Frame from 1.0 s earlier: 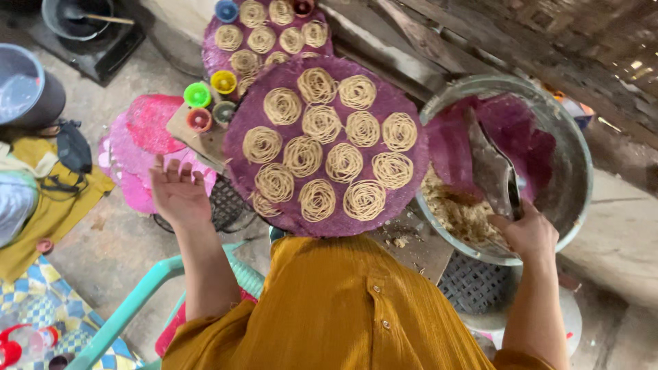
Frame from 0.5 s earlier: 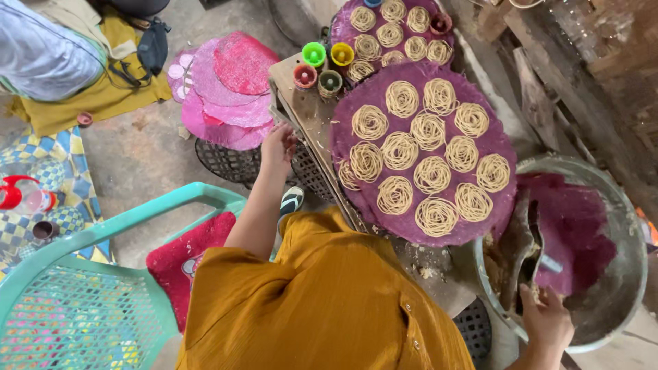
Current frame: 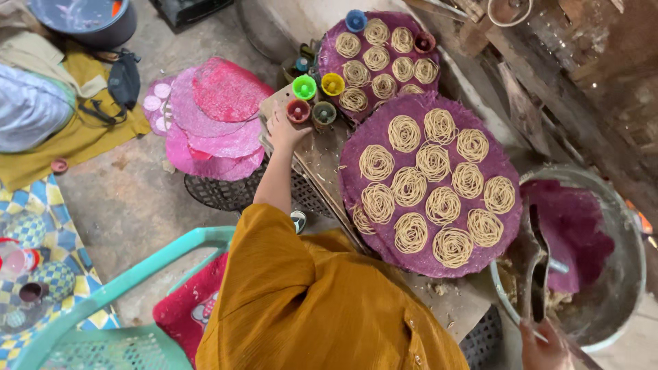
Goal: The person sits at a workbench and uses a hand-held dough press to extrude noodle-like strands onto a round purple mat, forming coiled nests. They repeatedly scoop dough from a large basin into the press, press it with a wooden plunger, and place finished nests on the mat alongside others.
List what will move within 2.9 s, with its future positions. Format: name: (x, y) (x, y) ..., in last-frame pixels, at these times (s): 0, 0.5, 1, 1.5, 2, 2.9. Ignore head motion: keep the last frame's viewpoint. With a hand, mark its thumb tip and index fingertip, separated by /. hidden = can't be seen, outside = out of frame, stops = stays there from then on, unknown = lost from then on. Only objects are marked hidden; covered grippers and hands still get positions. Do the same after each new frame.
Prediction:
orange-red plastic mould cup: (298, 110) (298, 123) (397, 165) (392, 259) (386, 255) (388, 251)
dark red plastic mould cup: hidden hidden hidden (348, 155) (377, 159) (378, 131)
stack of plastic mould cups: (298, 118) (296, 131) (382, 166) (335, 159) (360, 163) (351, 119)
left hand: (321, 124)/(271, 83) (316, 128)/(292, 101) (387, 188)/(391, 134) (352, 181)/(347, 133) (375, 185)/(380, 132) (359, 141)/(352, 79)
right hand: (520, 310)/(540, 315) (508, 314)/(534, 309) (382, 205)/(425, 151) (378, 277)/(394, 228) (377, 257)/(403, 197) (360, 133)/(385, 95)

